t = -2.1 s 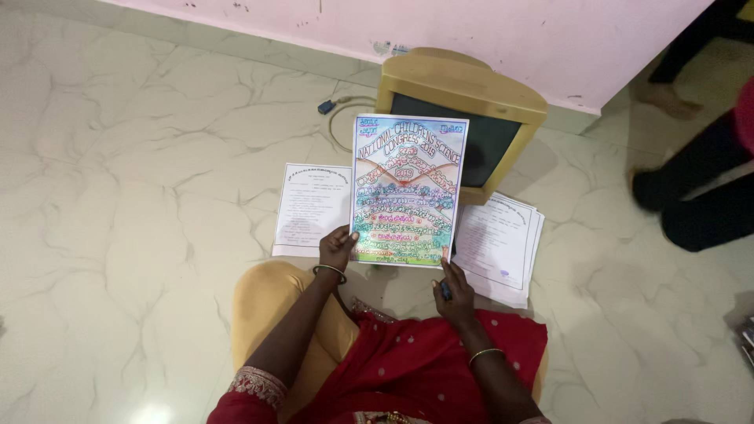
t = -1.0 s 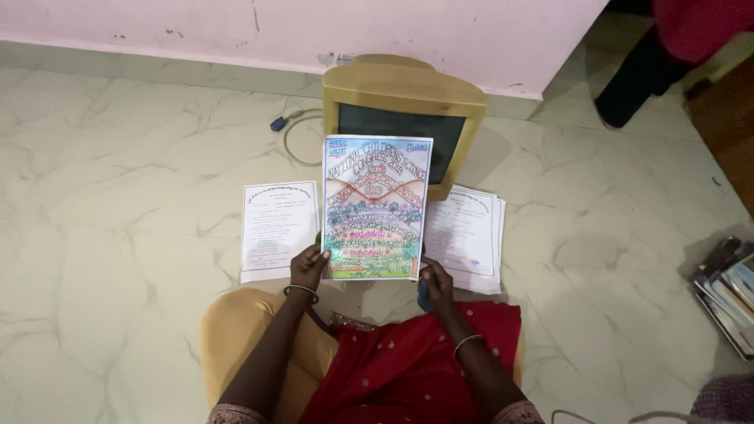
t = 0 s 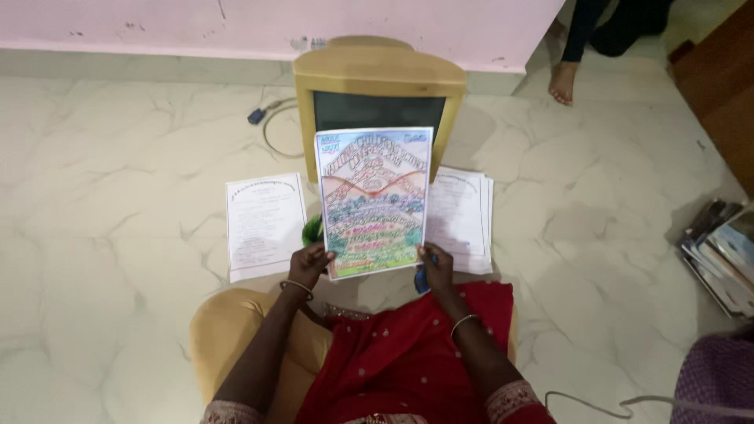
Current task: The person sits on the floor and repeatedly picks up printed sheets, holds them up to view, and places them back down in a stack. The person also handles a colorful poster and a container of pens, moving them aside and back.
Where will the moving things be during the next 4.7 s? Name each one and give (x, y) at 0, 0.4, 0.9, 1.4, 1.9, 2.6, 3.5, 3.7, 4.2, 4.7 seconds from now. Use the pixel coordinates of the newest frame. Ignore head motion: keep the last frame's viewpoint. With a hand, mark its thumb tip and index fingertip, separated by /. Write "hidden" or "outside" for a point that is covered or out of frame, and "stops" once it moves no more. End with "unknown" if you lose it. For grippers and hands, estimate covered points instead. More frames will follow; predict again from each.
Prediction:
colorful hand-drawn poster: (373, 203) (456, 182) (485, 216) (462, 223) (470, 218) stops
white printed sheet with arched heading: (266, 226) (266, 226) (266, 226) (266, 226) (266, 226) (277, 237) (250, 195) (329, 200) (432, 252) (433, 243)
small blue stapler: (423, 277) (476, 271) (494, 289) (487, 288) hidden hidden (491, 252) (476, 268) (482, 275) (481, 269)
left hand: (332, 253)/(331, 245) (394, 228)/(388, 210) (436, 250)/(437, 236) (436, 282)/(429, 265) (278, 230)/(264, 223) (251, 264)/(242, 267) (245, 233)/(240, 231) (308, 251)/(305, 256) (396, 282)/(392, 276) (391, 279)/(388, 270)
right hand: (421, 249)/(417, 245) (481, 243)/(485, 234) (507, 264)/(510, 262) (491, 256)/(495, 255) (499, 255)/(509, 255) (497, 256)/(501, 256) (489, 246)/(494, 241) (473, 237)/(473, 232) (476, 255)/(471, 242) (464, 257)/(464, 252)

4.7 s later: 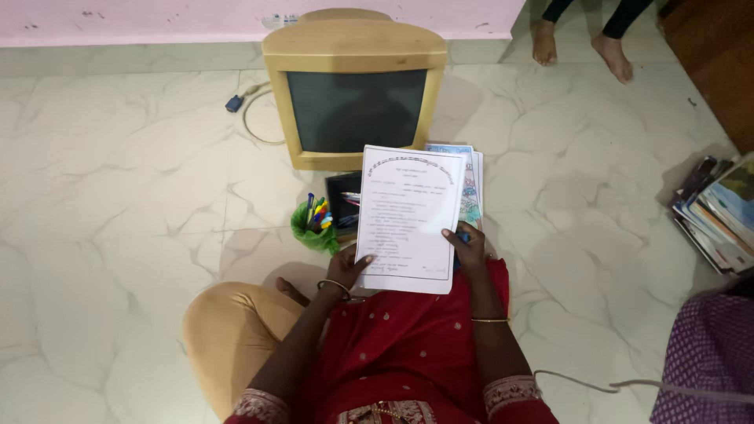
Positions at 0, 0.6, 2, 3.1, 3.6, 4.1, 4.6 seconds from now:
white printed sheet with arched heading: (409, 219) (384, 204) (387, 196) (420, 177) (478, 184) (447, 207) (442, 210)
small blue stapler: (461, 244) (443, 265) (445, 260) (461, 255) (489, 253) (478, 251) (477, 255)
left hand: (371, 259)/(369, 250) (346, 248)/(345, 240) (347, 247)/(343, 239) (373, 230)/(368, 214) (427, 232)/(429, 217) (422, 245)/(415, 225) (421, 264)/(414, 240)
right hand: (443, 233)/(444, 227) (427, 251)/(427, 246) (430, 241)/(432, 236) (460, 228)/(462, 224) (497, 230)/(503, 229) (475, 229)/(481, 226) (474, 230)/(493, 228)

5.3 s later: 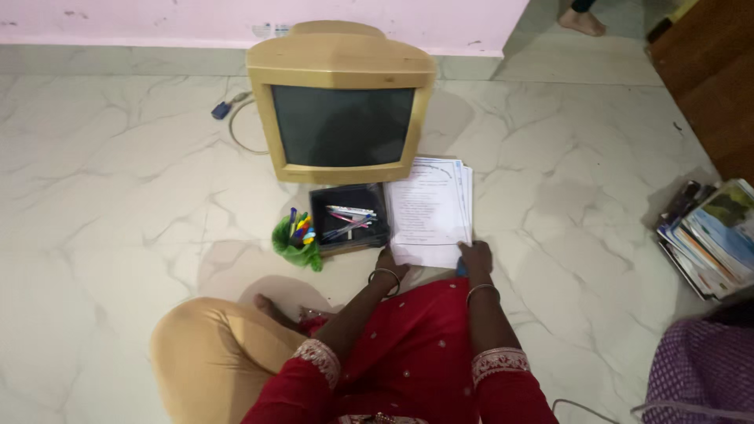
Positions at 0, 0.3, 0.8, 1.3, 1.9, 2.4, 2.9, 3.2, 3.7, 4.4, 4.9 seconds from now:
small blue stapler: (462, 266) (458, 252) (309, 272) (262, 241) (300, 240) (304, 239) (300, 239) (293, 238) (277, 234) (272, 240) (272, 240)
bunch of colorful pens: (302, 228) (302, 228) (302, 228) (302, 228) (299, 223) (296, 228) (309, 227) (344, 237) (363, 265) (355, 266) (359, 275)
left hand: (413, 264)/(394, 238) (374, 284)/(373, 257) (321, 281)/(319, 261) (268, 230)/(269, 231) (307, 248)/(305, 228) (313, 246)/(314, 235) (309, 246)/(310, 235) (303, 245)/(303, 232) (287, 243)/(286, 227) (282, 243)/(280, 232) (283, 245)/(281, 231)
right hand: (456, 239)/(471, 244) (467, 223)/(470, 218) (331, 265)/(328, 248) (337, 247)/(340, 214) (310, 222)/(317, 207) (307, 232)/(310, 221) (325, 216)/(333, 207) (372, 218)/(380, 218) (377, 248)/(385, 250) (371, 247)/(381, 241) (384, 248)/(389, 248)

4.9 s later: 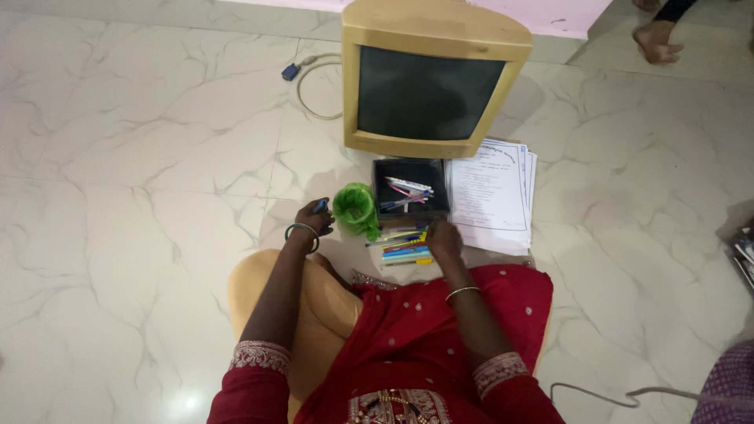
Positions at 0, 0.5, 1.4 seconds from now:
right hand: (428, 228)/(433, 228) (405, 215)/(401, 181) (412, 213)/(417, 199)

